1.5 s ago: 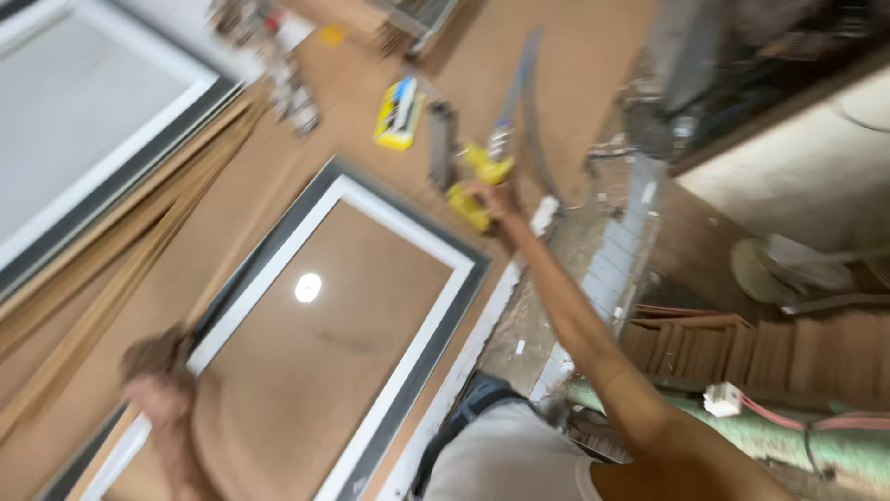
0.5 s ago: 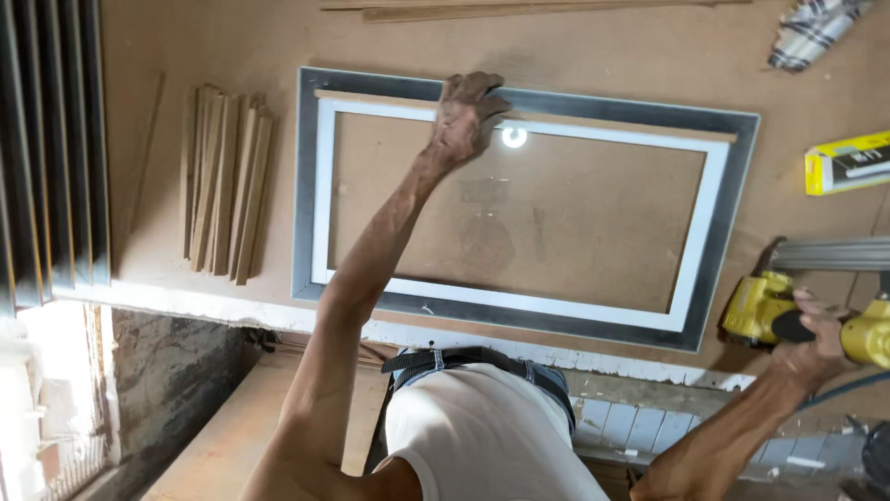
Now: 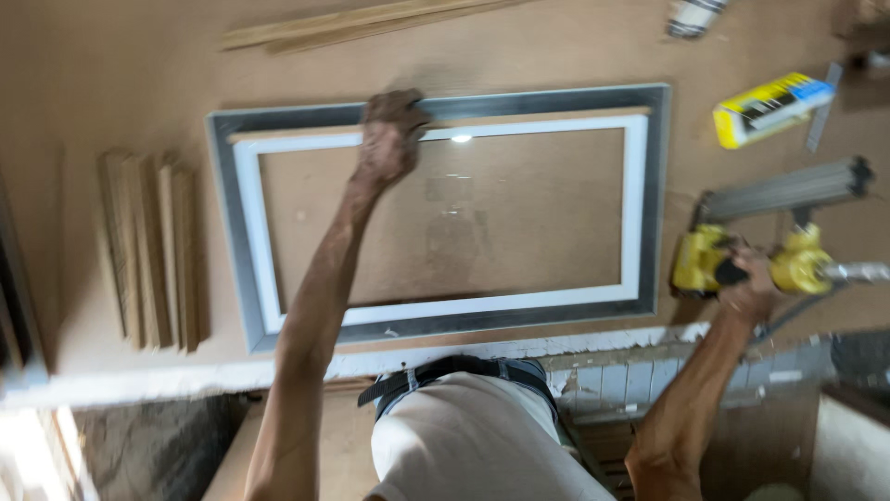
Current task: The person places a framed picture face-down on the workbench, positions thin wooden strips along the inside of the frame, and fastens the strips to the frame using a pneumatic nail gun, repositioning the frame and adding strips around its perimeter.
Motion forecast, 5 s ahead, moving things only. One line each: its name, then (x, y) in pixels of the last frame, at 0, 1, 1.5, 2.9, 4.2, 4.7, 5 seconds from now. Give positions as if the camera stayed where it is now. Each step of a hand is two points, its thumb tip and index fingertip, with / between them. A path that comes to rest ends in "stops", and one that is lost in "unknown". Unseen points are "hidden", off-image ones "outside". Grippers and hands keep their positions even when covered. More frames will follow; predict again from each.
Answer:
yellow pneumatic nail gun: (744, 248) (700, 221) (644, 168) (485, 173) (364, 195) (357, 194) (353, 197)
long thin wooden strip: (442, 122) (411, 130) (394, 135) (433, 123) (448, 119) (460, 119) (460, 121)
left hand: (422, 128)/(427, 117) (531, 121)/(531, 110) (528, 115)/(529, 108) (404, 120)/(408, 111) (278, 144)/(285, 133) (294, 146)/(299, 131) (291, 146)/(295, 130)
right hand: (750, 248)/(794, 234) (705, 234)/(727, 225) (646, 176)/(660, 168) (486, 181)/(497, 171) (365, 205)/(374, 192) (358, 211)/(362, 202) (356, 215)/(357, 210)

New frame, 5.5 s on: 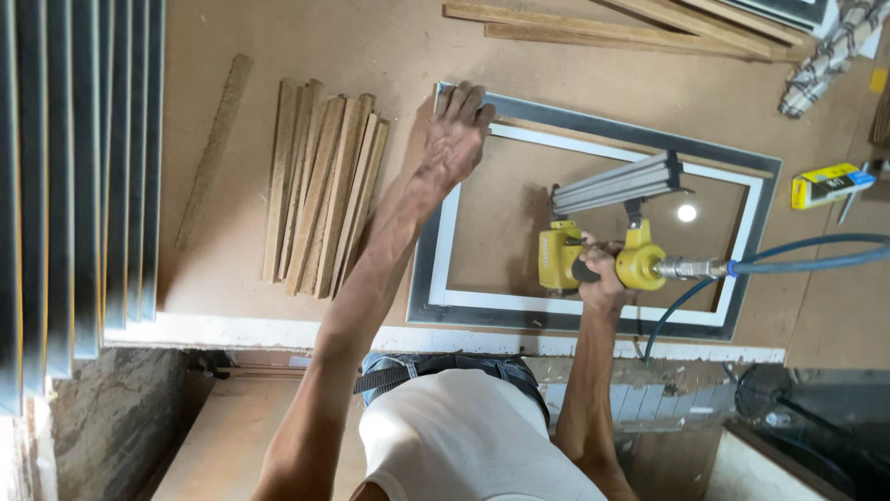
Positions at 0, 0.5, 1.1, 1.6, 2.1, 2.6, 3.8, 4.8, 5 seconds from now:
yellow pneumatic nail gun: (595, 239) (655, 250) (709, 261) (698, 255) (701, 260) (699, 252) (552, 123) (550, 203) (534, 227)
short thin wooden strip: hidden hidden hidden (374, 201) (388, 191) (444, 183) (463, 176) (463, 189) (464, 188)
left hand: (472, 123)/(485, 106) (362, 208)/(354, 197) (374, 208)/(359, 188) (381, 186)/(374, 192) (392, 185)/(392, 182) (453, 186)/(448, 176) (464, 187)/(458, 179) (459, 241)/(449, 226) (456, 253)/(448, 246)
right hand: (598, 255)/(610, 248) (658, 264)/(673, 253) (713, 277)/(728, 266) (704, 269)/(719, 258) (707, 276)/(721, 266) (705, 273)/(719, 260) (570, 146)/(581, 145) (569, 224)/(574, 220) (554, 243)/(560, 241)

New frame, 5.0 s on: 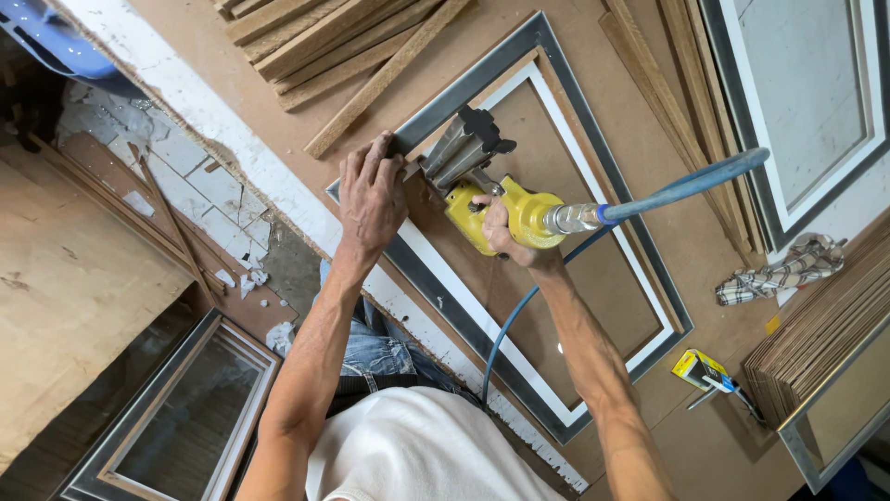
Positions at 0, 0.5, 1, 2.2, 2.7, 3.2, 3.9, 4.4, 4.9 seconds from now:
yellow pneumatic nail gun: (489, 199) (493, 198) (566, 311) (612, 468) (632, 483) (617, 476) (623, 487) (617, 489) (611, 486)
gray and white glazed picture frame: (526, 244) (526, 244) (511, 242) outside (609, 338) (592, 313) stops
long thin wooden strip: (612, 198) (612, 198) (612, 198) outside (530, 392) (496, 364) stops
short thin wooden strip: (452, 122) (448, 121) (461, 119) hidden (718, 483) (638, 408) stops
long thin wooden strip: hidden hidden hidden (660, 130) (660, 130) (660, 130) (598, 179) (557, 203) (555, 210)
left hand: (397, 173)/(396, 157) (403, 171)/(396, 157) (402, 158)/(400, 133) outside (709, 477)/(700, 459) (684, 257)/(703, 258) (627, 188)/(627, 183) (557, 202)/(572, 203) (557, 212)/(572, 210)
right hand: (494, 229)/(502, 230) (494, 230)/(501, 231) (562, 338)/(574, 329) (609, 465)/(618, 468) (618, 481)/(631, 485) (620, 479)/(623, 485) (634, 493)/(641, 499) (623, 491)/(628, 496) (616, 494)/(628, 499)

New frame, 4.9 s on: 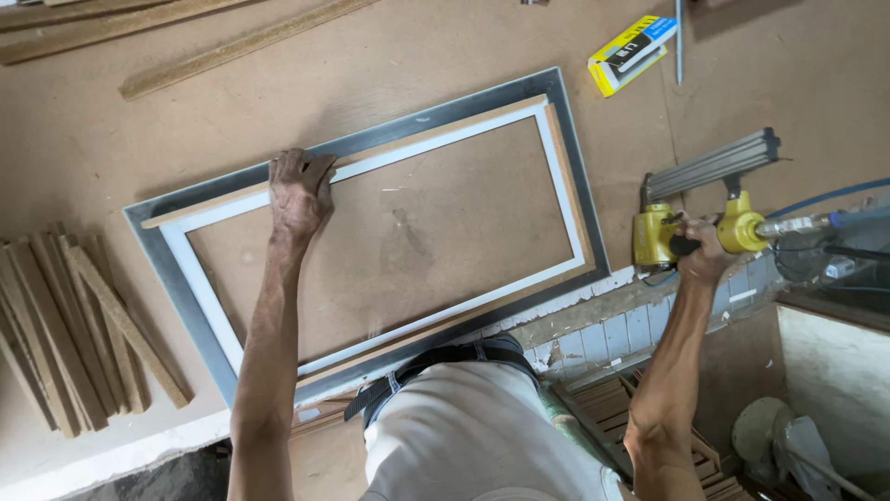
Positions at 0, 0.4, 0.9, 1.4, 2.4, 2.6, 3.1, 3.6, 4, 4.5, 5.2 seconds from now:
yellow pneumatic nail gun: (691, 220) (690, 210) (690, 213) (688, 220) (579, 165) (557, 157) (558, 160) (497, 184) (449, 186) (452, 193) (314, 234)
long thin wooden strip: (348, 160) (369, 148) (370, 147) (353, 162) (342, 166) (333, 171) (335, 171) (334, 166) (334, 163) (336, 163) (318, 164)
left hand: (334, 172)/(335, 158) (345, 161)/(340, 152) (343, 159)/(337, 149) (436, 143)/(434, 127) (445, 139)/(441, 130) (445, 139)/(441, 131) (446, 140)/(442, 134) (403, 147)/(402, 138) (364, 157)/(364, 154) (368, 157)/(365, 153) (241, 200)/(242, 179)
right hand: (701, 221)/(720, 208) (700, 210)/(713, 211) (700, 215)/(713, 214) (697, 228)/(708, 222) (585, 181)/(593, 173) (559, 172)/(567, 165) (563, 174)/(571, 172) (499, 205)/(505, 200) (456, 205)/(459, 198) (455, 209)/(459, 203) (322, 248)/(324, 233)

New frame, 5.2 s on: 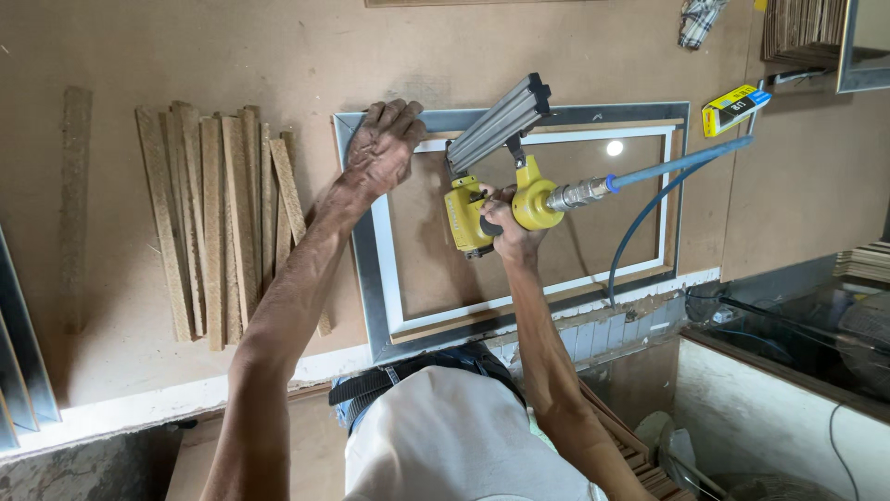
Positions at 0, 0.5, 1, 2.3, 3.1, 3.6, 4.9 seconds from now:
yellow pneumatic nail gun: (495, 192) (497, 200) (507, 203) (533, 168) (459, 133) (463, 132) (486, 238)
long thin wooden strip: (528, 131) (528, 130) (551, 129) stops
short thin wooden strip: (300, 237) (300, 237) (300, 237) (382, 228) (391, 219) (391, 222) (392, 234)
left hand: (407, 143)/(418, 123) (416, 152)/(423, 132) (409, 146)/(416, 122) (375, 219)/(368, 212) (389, 223)/(383, 222) (389, 222)/(383, 220) (399, 281)/(389, 279)
right hand: (497, 206)/(508, 193) (501, 214)/(511, 205) (514, 216)/(526, 199) (533, 185)/(542, 175) (479, 150)/(488, 144) (485, 151)/(483, 148) (504, 250)/(513, 248)

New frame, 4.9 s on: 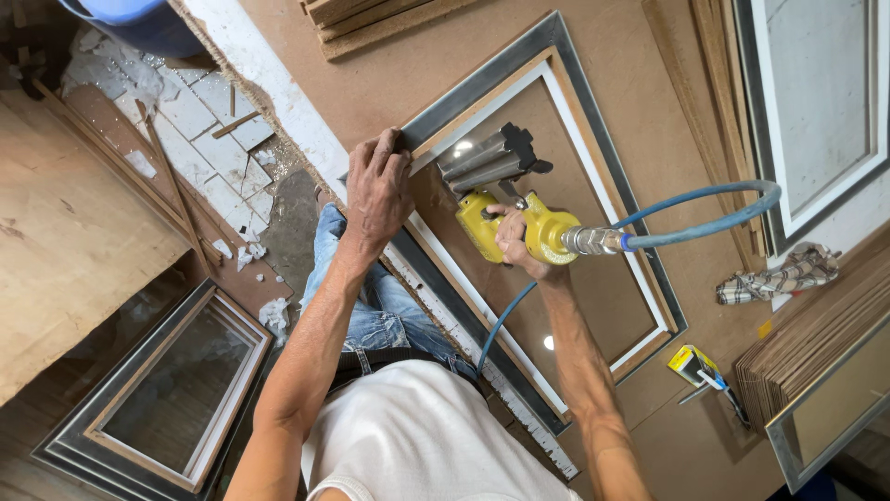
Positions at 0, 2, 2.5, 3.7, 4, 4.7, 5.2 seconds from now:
yellow pneumatic nail gun: (506, 216) (637, 434) (643, 433) (630, 434) (660, 450) stops
gray and white glazed picture frame: (535, 244) outside (197, 418) hidden hidden hidden hidden
long thin wooden strip: (480, 317) outside hidden hidden hidden hidden hidden
gray and white glazed picture frame: (823, 84) (823, 84) (823, 84) (823, 84) (823, 84) (797, 54) (871, 61)
left hand: (406, 168)/(403, 155) outside (199, 432)/(177, 439) (367, 231)/(359, 222) (559, 86)/(562, 76) outside outside
right hand: (505, 240)/(513, 246) (672, 453)/(660, 452) (682, 455)/(671, 455) (633, 445)/(613, 430) (627, 429)/(614, 427) (835, 218)/(833, 233) outside

